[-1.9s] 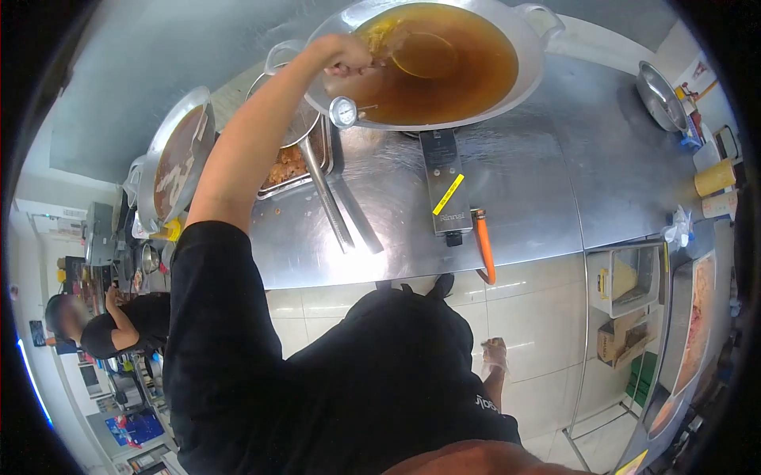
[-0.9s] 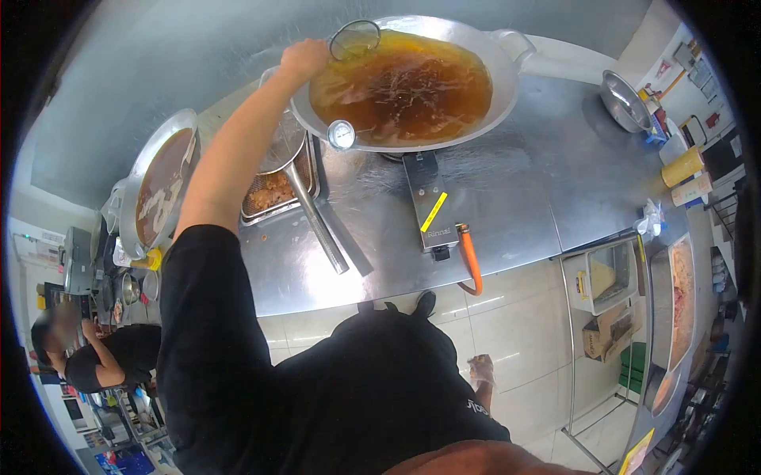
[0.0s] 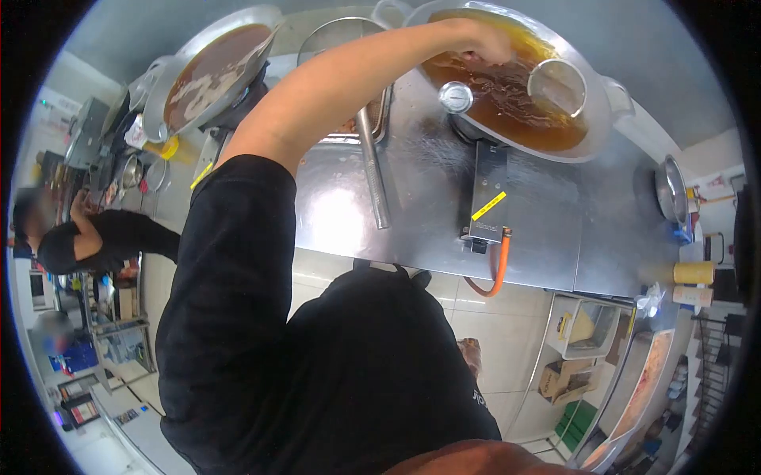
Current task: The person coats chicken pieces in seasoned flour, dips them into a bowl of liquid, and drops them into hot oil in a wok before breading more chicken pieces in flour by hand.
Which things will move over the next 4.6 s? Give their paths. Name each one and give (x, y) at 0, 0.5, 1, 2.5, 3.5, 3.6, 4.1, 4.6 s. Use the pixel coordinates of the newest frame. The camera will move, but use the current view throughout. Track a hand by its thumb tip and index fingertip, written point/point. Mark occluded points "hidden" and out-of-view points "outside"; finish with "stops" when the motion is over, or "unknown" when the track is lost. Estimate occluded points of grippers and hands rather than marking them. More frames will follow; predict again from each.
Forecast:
small round mesh skimmer: (551, 84) (458, 15) (521, 90) (327, 71) (339, 79) (339, 79) (339, 79) hidden
handful of small orange nuggets: hidden hidden hidden (439, 235) (343, 74) stops
left hand: (499, 57)/(494, 64) (429, 17)/(423, 17) (486, 72)/(478, 76) (308, 107)/(316, 109) (316, 137)/(292, 123) (350, 163)/(327, 139) (465, 344)/(465, 338) (512, 317)/(509, 315)
right hand: (457, 348)/(456, 342) (457, 343)/(454, 336) (450, 353)/(446, 349) (412, 240)/(415, 227) (418, 295)/(419, 288) (435, 328)/(438, 323) (476, 430)/(480, 427) (546, 441)/(546, 438)

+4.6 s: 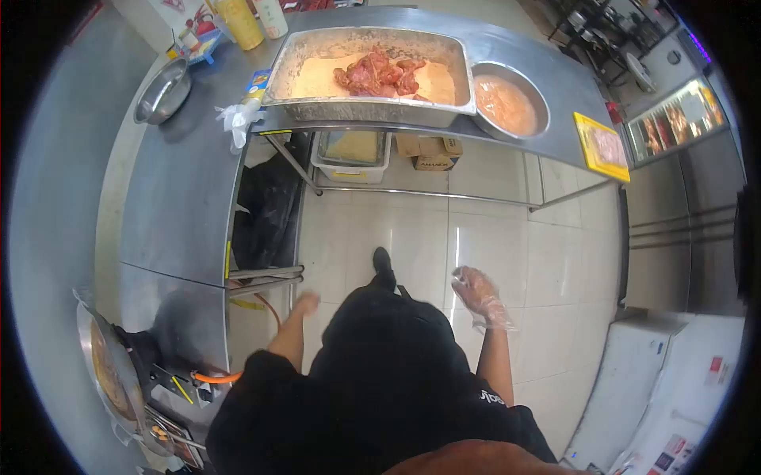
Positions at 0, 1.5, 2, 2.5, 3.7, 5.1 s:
chicken drumstick: hidden (315, 58) (296, 87) (303, 96) (291, 83) hidden
left hand: (316, 299)/(316, 299) (300, 155)/(298, 163) (265, 87)/(259, 90) (273, 87)/(264, 86) stops
right hand: (456, 284)/(457, 275) (329, 64)/(336, 64) (325, 103)/(320, 97) (308, 101)/(307, 95) (301, 89)/(302, 78) (304, 102)/(298, 101)

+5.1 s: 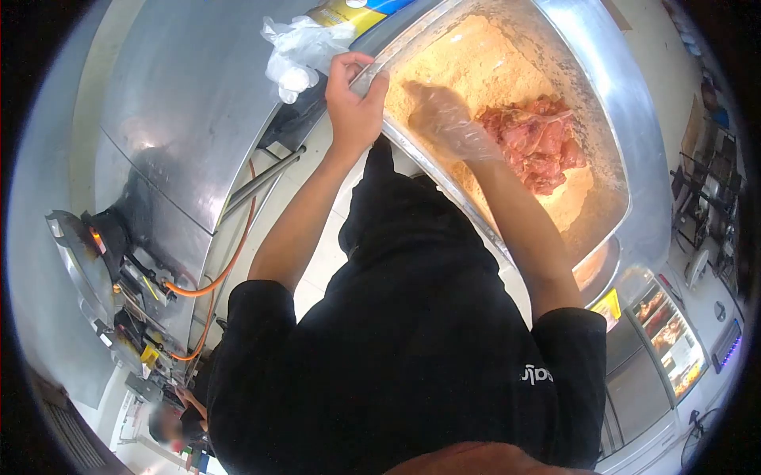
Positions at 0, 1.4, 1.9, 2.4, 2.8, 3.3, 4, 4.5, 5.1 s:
chicken drumstick: hidden hidden hidden (409, 82) (405, 87) (398, 95) (424, 83) (416, 79) (438, 65)
right hand: (418, 111)/(413, 89) (413, 91)/(418, 69) (443, 75)/(447, 43) (417, 89)/(422, 65) (456, 68)/(456, 40) (429, 134)/(420, 126) (430, 90)/(428, 72) (428, 88)/(424, 73) (489, 53)/(499, 37)

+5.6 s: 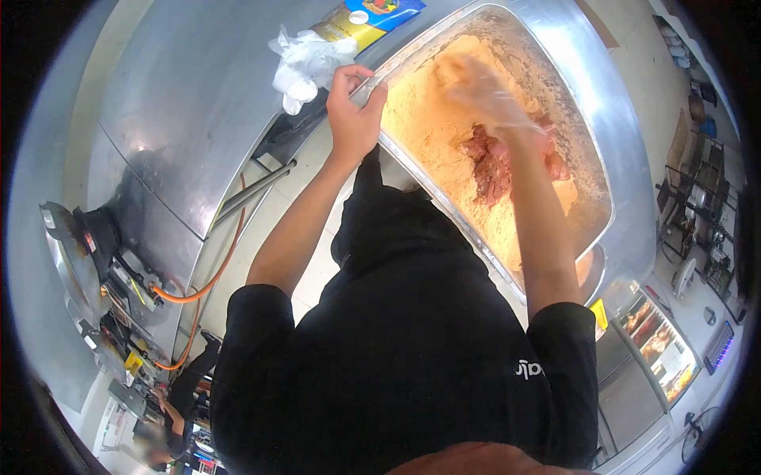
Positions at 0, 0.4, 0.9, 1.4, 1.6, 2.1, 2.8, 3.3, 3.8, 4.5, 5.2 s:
chicken drumstick: (449, 71) (408, 96) hidden hidden hidden hidden (437, 80) (440, 80) (442, 79) hidden hidden
left hand: (385, 87)/(370, 76) (384, 87)/(369, 76) (386, 87)/(371, 76) (383, 87)/(368, 76) (383, 86)/(367, 75) (384, 88)/(369, 76) (383, 87)/(367, 76) (383, 88)/(368, 76) (392, 71)/(377, 59) (382, 87)/(369, 76) (379, 89)/(366, 79)
right hand: (453, 87)/(456, 70) (421, 108)/(413, 94) (415, 131)/(399, 117) (408, 113)/(411, 87) (405, 136)/(404, 113) (418, 95)/(421, 68) (428, 87)/(432, 70) (395, 129)/(395, 107) (436, 78)/(448, 62) (434, 104)/(434, 81) (429, 81)/(430, 75)

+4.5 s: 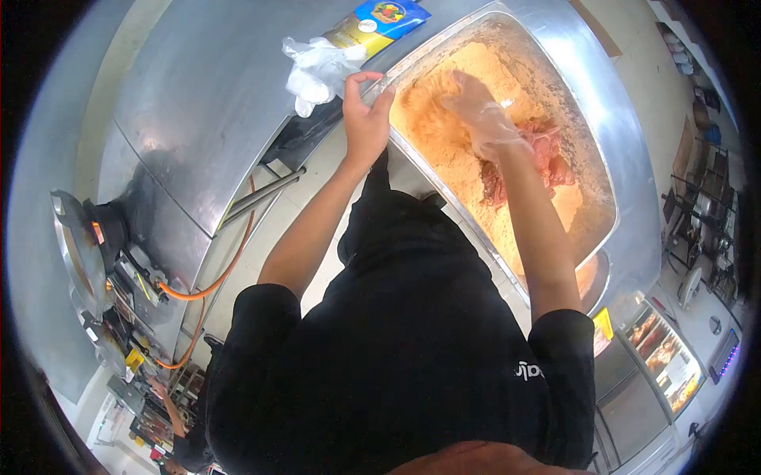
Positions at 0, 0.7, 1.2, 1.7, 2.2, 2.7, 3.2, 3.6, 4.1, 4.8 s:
chicken drumstick: hidden hidden hidden (440, 87) (456, 79) (478, 65) (534, 124) (634, 261) (563, 290) (585, 295)
right hand: (442, 108)/(441, 86) (437, 85)/(438, 80) (426, 137)/(418, 122) (457, 95)/(458, 72) (457, 83)/(456, 75) (504, 67)/(507, 67) (546, 141)/(544, 131) (637, 265)/(636, 261) (582, 282)/(584, 284) (588, 308)/(588, 301)

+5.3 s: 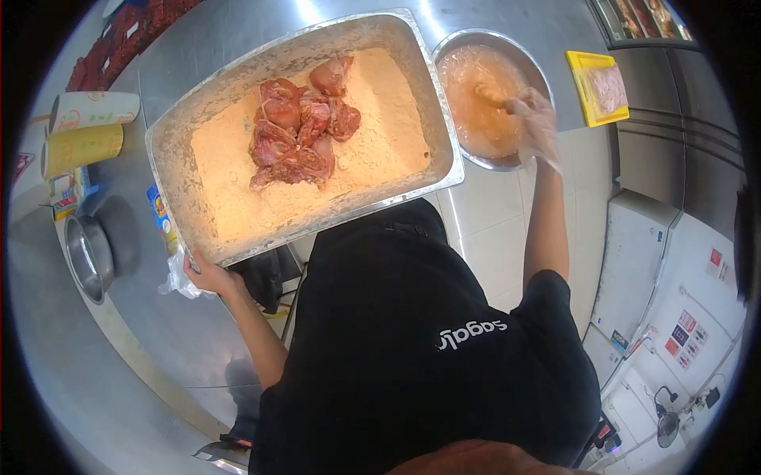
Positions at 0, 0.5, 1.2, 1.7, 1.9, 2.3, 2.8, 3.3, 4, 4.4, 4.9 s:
chicken drumstick: (493, 96) (519, 98) (199, 213) (204, 211) (204, 211) (226, 204) (205, 220) (208, 203) hidden hidden hidden
left hand: (194, 249)/(189, 251) (197, 249)/(191, 251) (192, 251)/(190, 253) (190, 254)/(187, 256) (191, 253)/(188, 255) (190, 253)/(188, 256) (191, 253)/(187, 256) (193, 252)/(188, 256) (228, 305)/(228, 297) (368, 306)/(376, 304) (320, 307)/(327, 304)
right hand: (513, 103)/(513, 104) (536, 89)/(537, 87) (201, 190)/(201, 183) (254, 224)/(242, 228) (240, 224)/(229, 222) (225, 191)/(209, 193) (217, 217)/(200, 204) (222, 202)/(205, 191) (215, 293)/(200, 289) (218, 305)/(206, 301) (212, 294)/(203, 289)

